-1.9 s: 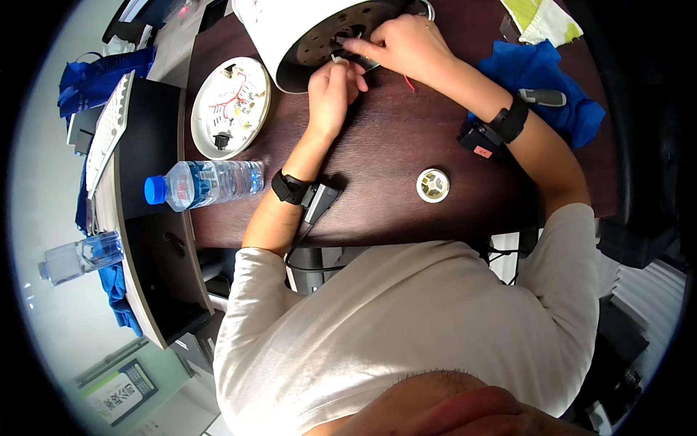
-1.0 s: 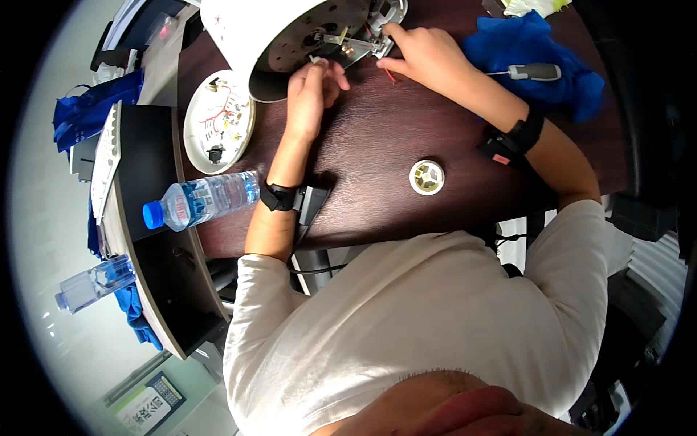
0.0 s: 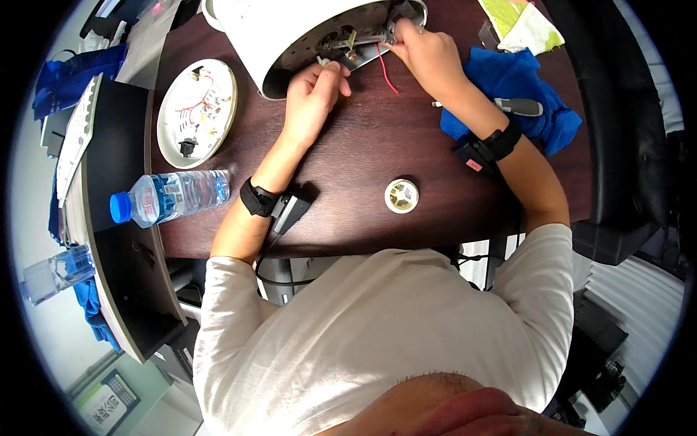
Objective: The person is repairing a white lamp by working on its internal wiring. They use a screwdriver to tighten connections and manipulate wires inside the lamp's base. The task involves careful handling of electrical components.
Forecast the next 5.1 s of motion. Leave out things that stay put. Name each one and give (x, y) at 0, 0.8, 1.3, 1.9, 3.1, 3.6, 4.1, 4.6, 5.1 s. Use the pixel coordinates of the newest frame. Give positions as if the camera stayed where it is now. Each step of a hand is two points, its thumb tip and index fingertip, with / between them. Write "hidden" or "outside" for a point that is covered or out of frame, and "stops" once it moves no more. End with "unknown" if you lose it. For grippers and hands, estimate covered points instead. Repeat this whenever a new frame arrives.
white cylindrical appliance housing: (305, 27) (298, 18) (288, 33) (304, 28) (327, 21) stops
metal switch bracket with red wire: (357, 44) (363, 46) (358, 51) (372, 48) stops
right hand: (384, 45)/(399, 34) (394, 34)/(398, 24) (385, 34)/(393, 18) (402, 26)/(407, 13) (407, 22)/(412, 18) (406, 23)/(415, 20) (390, 46)/(403, 28) (393, 39)/(410, 23) (392, 38)/(409, 24)

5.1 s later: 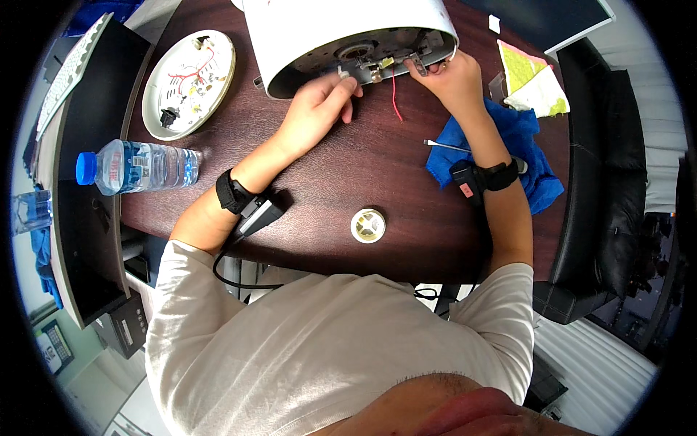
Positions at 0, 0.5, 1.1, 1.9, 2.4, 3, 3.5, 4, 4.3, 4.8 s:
white cylindrical appliance housing: (344, 26) (343, 27) (340, 26) (344, 27) (339, 27) (357, 12) outside outside outside (394, 29)
left hand: (351, 80)/(359, 96) (351, 79)/(363, 92) (348, 80)/(360, 83) (347, 72)/(356, 86) (344, 84)/(351, 92) (363, 76)/(366, 90) (373, 73)/(373, 72) (352, 87)/(355, 89) (343, 93)/(345, 98) (355, 82)/(357, 92)
right hand: (406, 64)/(428, 55) (407, 64)/(426, 54) (409, 64)/(424, 48) (408, 62)/(423, 45) (399, 68)/(418, 50) (455, 87)/(476, 71) (204, 65)/(202, 62) (229, 61)/(229, 58) (234, 62)/(237, 58) (180, 108)/(176, 98)

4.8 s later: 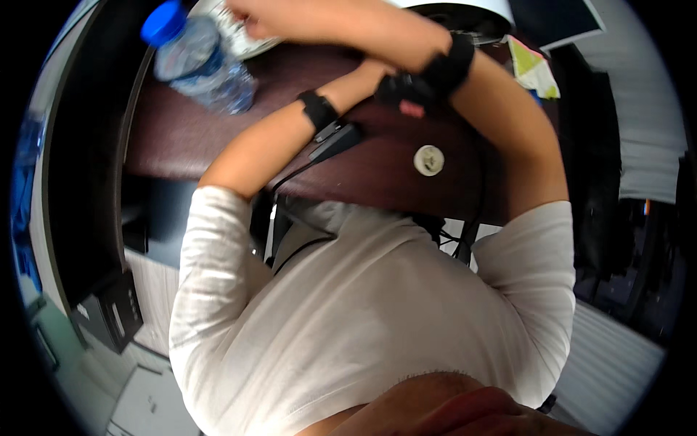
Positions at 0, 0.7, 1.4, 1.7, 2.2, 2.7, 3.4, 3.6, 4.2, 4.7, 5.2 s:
white cylindrical appliance housing: (463, 11) outside outside outside outside outside outside outside outside outside outside
metal switch bracket with red wire: hidden (429, 34) (421, 31) (422, 31) (420, 31) (418, 26) (423, 29) (417, 24) (409, 23) (420, 24) outside
small screw: hidden (460, 46) (451, 38) (450, 37) (449, 37) (445, 38) hidden hidden hidden hidden hidden
left hand: (425, 43)/(419, 52) (405, 36)/(405, 44) (399, 34)/(401, 42) (400, 33)/(401, 42) (398, 33)/(400, 42) (395, 31)/(397, 39) (402, 33)/(404, 42) (394, 27)/(396, 39) (385, 24)/(387, 35) (396, 22)/(394, 36) outside/(422, 9)
right hand: (249, 29)/(243, 19) (463, 54)/(465, 47) (454, 48)/(456, 41) (449, 46)/(452, 39) (451, 47)/(453, 40) (447, 48)/(452, 41) (424, 55)/(430, 47) (421, 49)/(422, 45) (431, 44)/(428, 43) (432, 38)/(428, 38) (469, 6)/(468, 8)

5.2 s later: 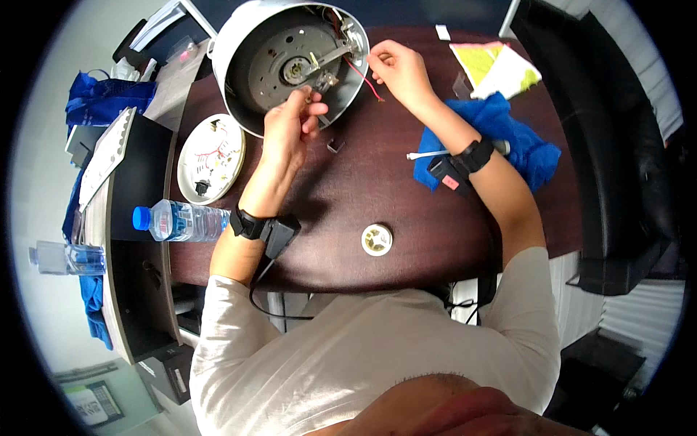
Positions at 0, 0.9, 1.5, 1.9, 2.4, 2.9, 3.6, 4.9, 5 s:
white cylindrical appliance housing: (289, 63) (274, 73) (275, 74) (273, 77) (268, 79) stops
metal switch bracket with red wire: (325, 68) (321, 80) (319, 80) (316, 84) (313, 85) (323, 78) (318, 74) (328, 65) (327, 64)
left hand: (305, 89)/(316, 98) (310, 102)/(320, 105) (310, 102)/(322, 107) (311, 103)/(322, 108) (307, 112)/(314, 120) (327, 100)/(312, 80) (309, 89)/(306, 92) (317, 82)/(318, 83) (317, 83)/(316, 85)
right hand: (366, 58)/(369, 59) (351, 53)/(352, 53) (341, 66)/(344, 62) (327, 82)/(330, 77) (329, 81)/(330, 78) (331, 80)/(331, 78) (328, 81)/(327, 77) (349, 58)/(347, 55) (346, 57)/(344, 54)

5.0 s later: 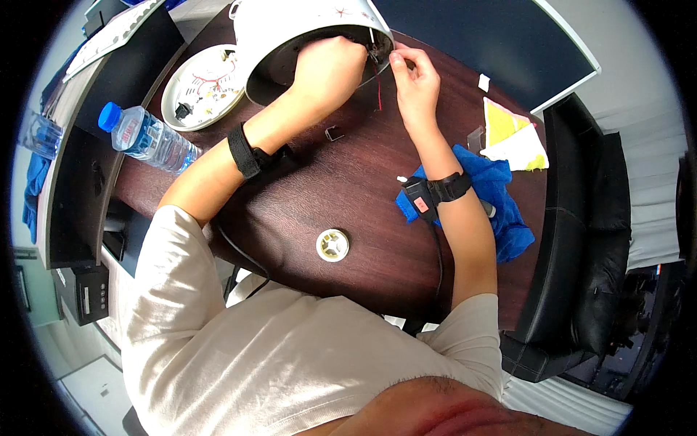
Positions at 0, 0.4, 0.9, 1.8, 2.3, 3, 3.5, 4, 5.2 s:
white cylindrical appliance housing: (308, 33) (320, 23) (328, 24) (329, 26) (331, 28) (330, 28) (334, 30) stops
metal switch bracket with red wire: (371, 52) (389, 49) (400, 56) (393, 59) (390, 60) (398, 53) (402, 49) stops
left hand: (351, 65)/(349, 66) (370, 57)/(362, 60) (378, 60)/(375, 60) (374, 59)/(365, 61) (372, 61)/(365, 64) (379, 67)/(376, 69) (388, 73)/(384, 76) (392, 72)/(386, 77) (384, 70)/(381, 75)
right hand: (392, 56)/(392, 53) (402, 54)/(402, 54) (405, 57)/(407, 68) (406, 52)/(393, 60) (404, 48)/(388, 53) (412, 49)/(397, 56) (411, 55)/(398, 64) (418, 53)/(403, 59) (406, 59)/(416, 67)

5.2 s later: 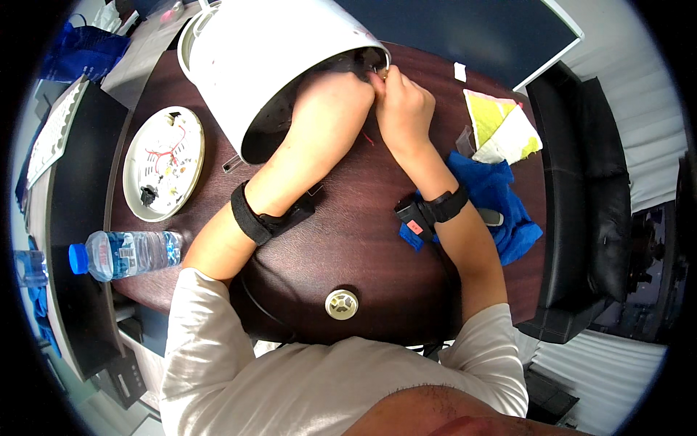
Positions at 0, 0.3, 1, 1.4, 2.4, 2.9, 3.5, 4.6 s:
right hand: (371, 76)/(384, 83) (374, 75)/(385, 80) (378, 82)/(379, 84) (382, 82)/(372, 83) (382, 76)/(373, 77) (382, 74)/(374, 75) (383, 71)/(371, 77) (378, 70)/(382, 69)

